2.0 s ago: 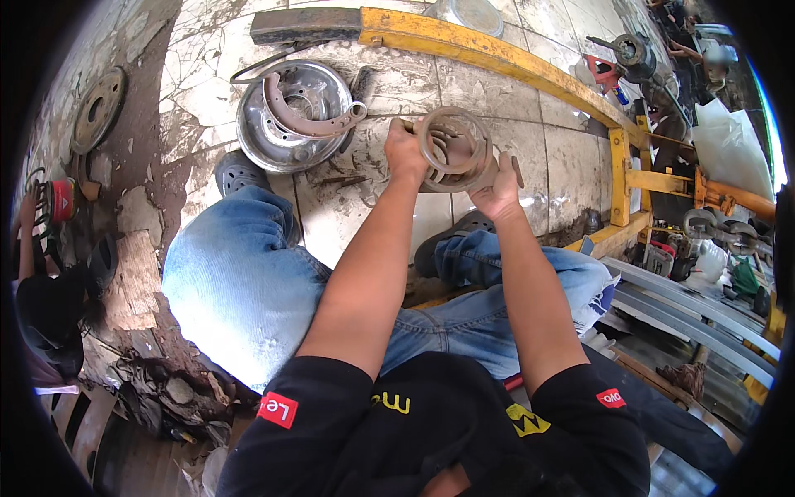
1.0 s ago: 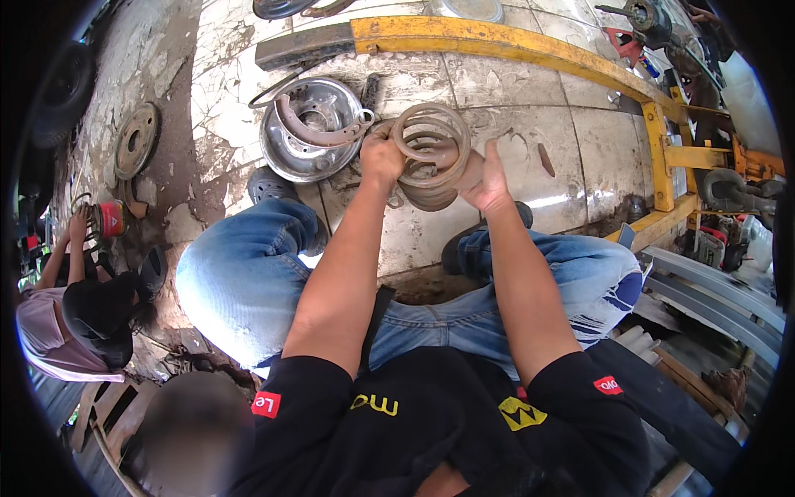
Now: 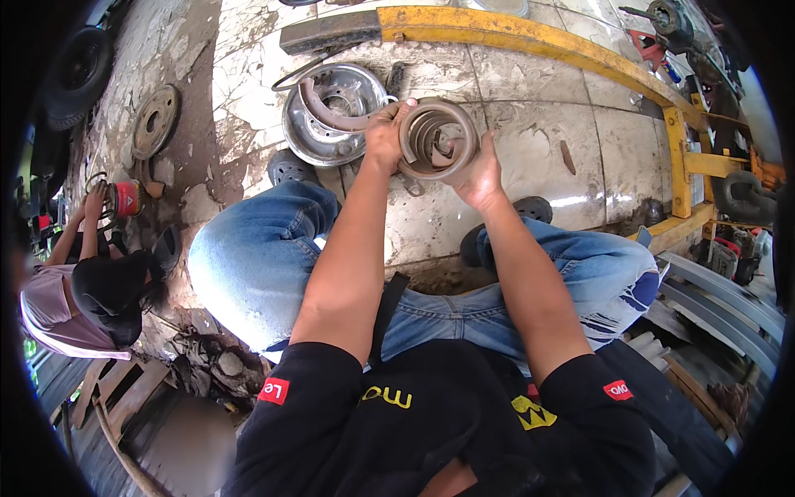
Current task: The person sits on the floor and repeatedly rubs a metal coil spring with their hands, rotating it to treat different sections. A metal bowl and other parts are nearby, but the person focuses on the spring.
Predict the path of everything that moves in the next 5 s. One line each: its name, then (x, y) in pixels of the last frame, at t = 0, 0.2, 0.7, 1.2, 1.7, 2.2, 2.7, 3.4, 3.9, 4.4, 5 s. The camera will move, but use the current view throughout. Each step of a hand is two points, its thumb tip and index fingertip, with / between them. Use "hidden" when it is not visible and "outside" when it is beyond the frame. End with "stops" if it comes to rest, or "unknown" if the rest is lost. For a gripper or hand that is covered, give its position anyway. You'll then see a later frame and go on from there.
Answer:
rusty metal coil spring: (436, 139) (439, 130) (438, 126) (437, 121) (447, 122) (437, 127) (437, 126) (439, 119) (425, 105) (428, 103) (464, 115)
piece of brown sandpaper: (457, 164) (452, 168) (451, 160) (455, 151) (454, 153) (453, 152) (456, 156) (460, 148) (437, 150) (496, 136) (499, 128)
left hand: (409, 98)/(421, 108) (406, 94)/(418, 103) (399, 92)/(409, 98) (392, 95)/(405, 99) (402, 96)/(414, 99) (394, 99)/(409, 101) (394, 100)/(406, 101) (391, 99)/(403, 98) (380, 96)/(387, 91) (379, 94)/(391, 91) (422, 92)/(430, 100)
right hand: (490, 132)/(449, 131) (488, 139)/(448, 136) (486, 132)/(441, 128) (492, 122)/(447, 113) (488, 130)/(451, 120) (494, 132)/(454, 116) (498, 129)/(458, 112) (511, 129)/(471, 105) (449, 160)/(453, 123) (516, 153)/(514, 119) (493, 155)/(474, 128)

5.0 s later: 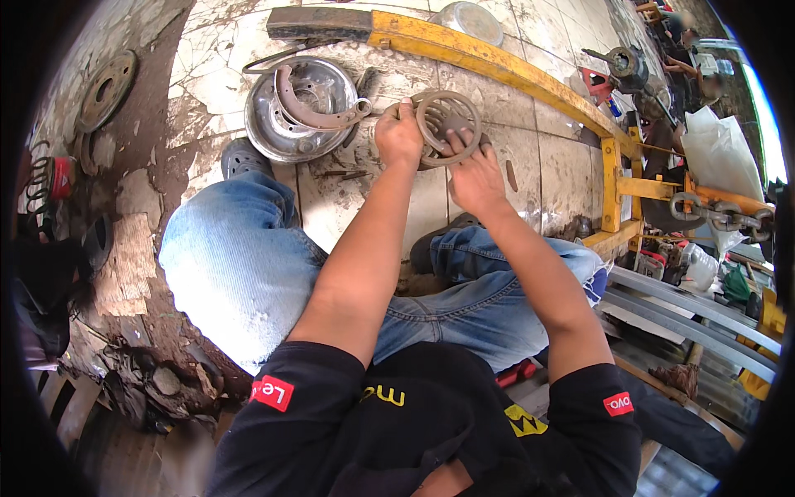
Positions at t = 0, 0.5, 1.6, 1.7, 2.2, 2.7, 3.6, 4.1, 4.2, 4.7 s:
rusty metal coil spring: (440, 128) (458, 137) (463, 144) (462, 140) (459, 138) (462, 142) (456, 144) (455, 150) (450, 152) (430, 126)
piece of brown sandpaper: (470, 144) (478, 149) (464, 172) (486, 150) (481, 147) (451, 177) (482, 151) (489, 148) (481, 152) (440, 153)
left hand: (405, 99)/(407, 108) (430, 103)/(430, 113) (436, 109)/(437, 124) (433, 108)/(433, 118) (433, 103)/(435, 113) (438, 105)/(437, 116) (435, 107)/(431, 110) (443, 107)/(437, 118) (445, 108)/(436, 121) (436, 87)/(414, 97)
right hand: (461, 168)/(446, 141) (469, 169)/(461, 146) (458, 187)/(447, 167) (473, 172)/(462, 152) (475, 169)/(461, 149) (443, 196)/(437, 167) (475, 172)/(463, 152) (482, 172)/(464, 149) (478, 177)/(460, 157) (430, 165)/(422, 147)

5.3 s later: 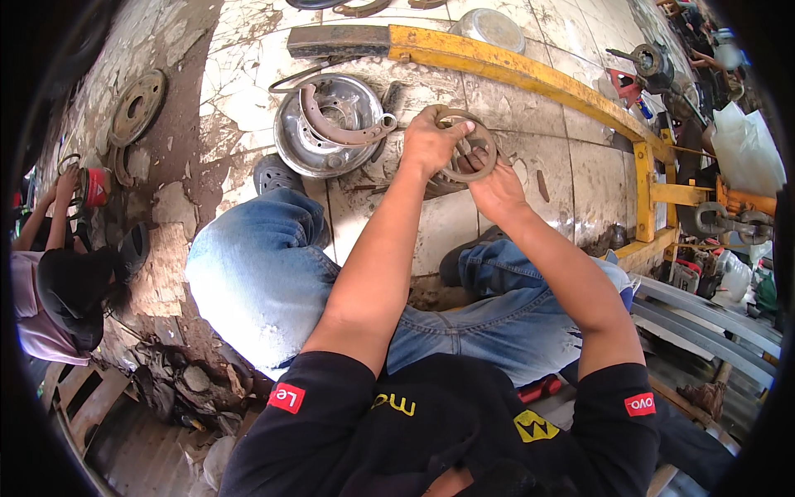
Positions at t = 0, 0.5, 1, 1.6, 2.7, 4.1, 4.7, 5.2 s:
rusty metal coil spring: (458, 150) (456, 153) (454, 156) (459, 158) (459, 155) (443, 153) (442, 141) (416, 147)
piece of brown sandpaper: (486, 159) (473, 181) (489, 170) (479, 188) (503, 141) (483, 154) (470, 166) (428, 189)
left hand: (473, 128)/(446, 116) (473, 129)/(446, 116) (469, 133)/(445, 117) (478, 139)/(458, 120) (473, 135)/(461, 119) (442, 121)/(430, 115) (428, 107)/(417, 108) (399, 109)/(397, 109)
right hand: (474, 176)/(465, 160) (471, 210)/(457, 183) (478, 201)/(463, 170) (477, 215)/(450, 187) (500, 184)/(478, 150) (518, 136)/(467, 135) (509, 161)/(467, 138) (473, 156)/(428, 151)

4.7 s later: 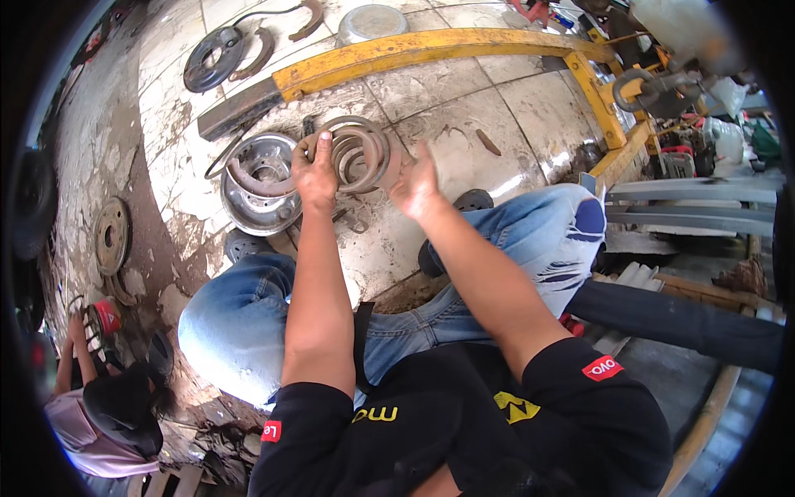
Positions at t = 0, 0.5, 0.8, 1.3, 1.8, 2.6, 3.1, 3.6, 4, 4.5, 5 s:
rusty metal coil spring: (354, 155) (334, 172) (337, 170) (340, 168) (337, 160) (363, 170) (368, 167) (361, 184) (359, 177) (353, 171) (352, 178)
piece of brown sandpaper: (390, 164) (360, 204) (359, 207) (379, 188) (358, 197) (413, 157) (399, 171) (388, 188) (387, 206) (378, 198) (385, 187)
left hand: (324, 133)/(320, 137) (301, 148)/(303, 148) (308, 145)/(309, 145) (310, 146)/(311, 147) (304, 138)/(306, 142) (359, 143)/(353, 137) (320, 162)/(324, 169) (331, 148)/(333, 162) (321, 146)/(322, 160) (309, 147)/(321, 160) (308, 153)/(314, 167)
right hand: (424, 141)/(376, 141) (385, 155)/(347, 170) (383, 163)/(349, 181) (399, 144)/(356, 159) (372, 198)/(360, 167) (416, 155)/(406, 130) (416, 133)/(386, 141) (399, 145)/(366, 160) (405, 154)/(364, 163) (399, 150)/(361, 154) (401, 141)/(369, 151)

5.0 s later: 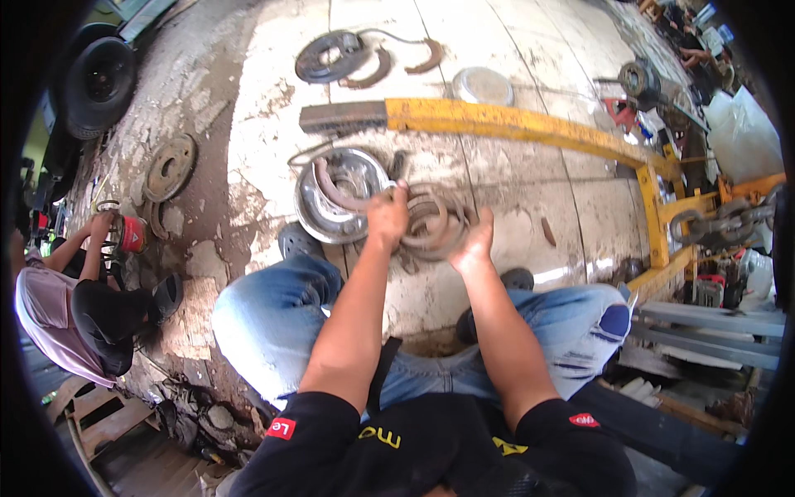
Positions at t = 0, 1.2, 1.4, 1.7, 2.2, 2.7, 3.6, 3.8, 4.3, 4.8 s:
rusty metal coil spring: (430, 221) (440, 235) (440, 232) (442, 227) (437, 218) (428, 212) (424, 224) (430, 227) (427, 228) (436, 234)
piece of brown sandpaper: (455, 241) (464, 251) (473, 248) (472, 249) (443, 258) (444, 245) (461, 205) (464, 204) (464, 212) (454, 229)
left hand: (402, 183)/(399, 197) (433, 194)/(428, 206) (434, 193)/(429, 205) (431, 187)/(425, 202) (411, 182)/(412, 201) (392, 179)/(398, 195) (405, 179)/(405, 195) (417, 184)/(412, 204) (415, 184)/(414, 201) (421, 187)/(417, 205)
right hand: (484, 206)/(453, 203) (488, 213)/(451, 216) (498, 213)/(454, 213) (503, 219)/(458, 212) (494, 216)/(453, 205) (485, 213)/(450, 204) (462, 212)/(471, 187) (477, 210)/(465, 192) (468, 218)/(463, 205) (474, 204)/(459, 217)

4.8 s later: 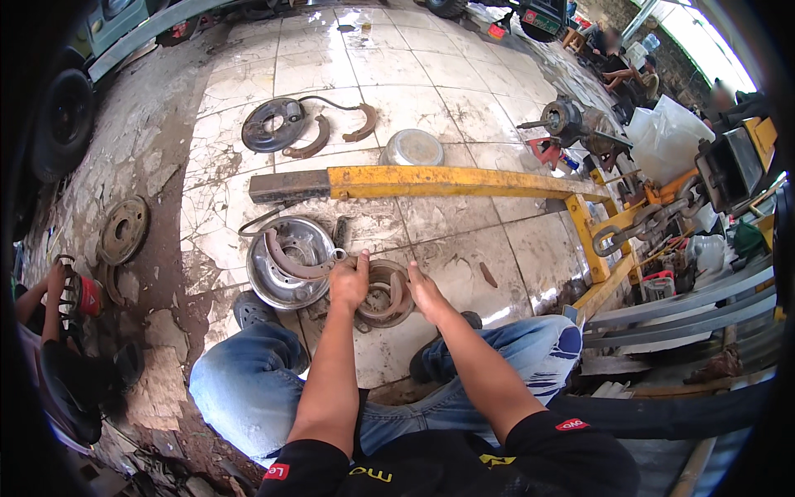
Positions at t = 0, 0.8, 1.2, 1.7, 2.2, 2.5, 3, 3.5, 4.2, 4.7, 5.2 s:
piece of brown sandpaper: (399, 286) (393, 280) (402, 288) (400, 298) (403, 310) (408, 324) (403, 292) (398, 305) (401, 283) (396, 300) (396, 297)
right hand: (414, 261)/(402, 275) (399, 241)/(395, 273) (415, 247)/(397, 270) (423, 266)/(403, 280) (420, 277)/(387, 290) (423, 286)/(398, 290) (427, 268)/(406, 263) (421, 272)/(397, 277) (428, 250)/(402, 260) (421, 271)/(397, 272) (416, 259)/(387, 263)

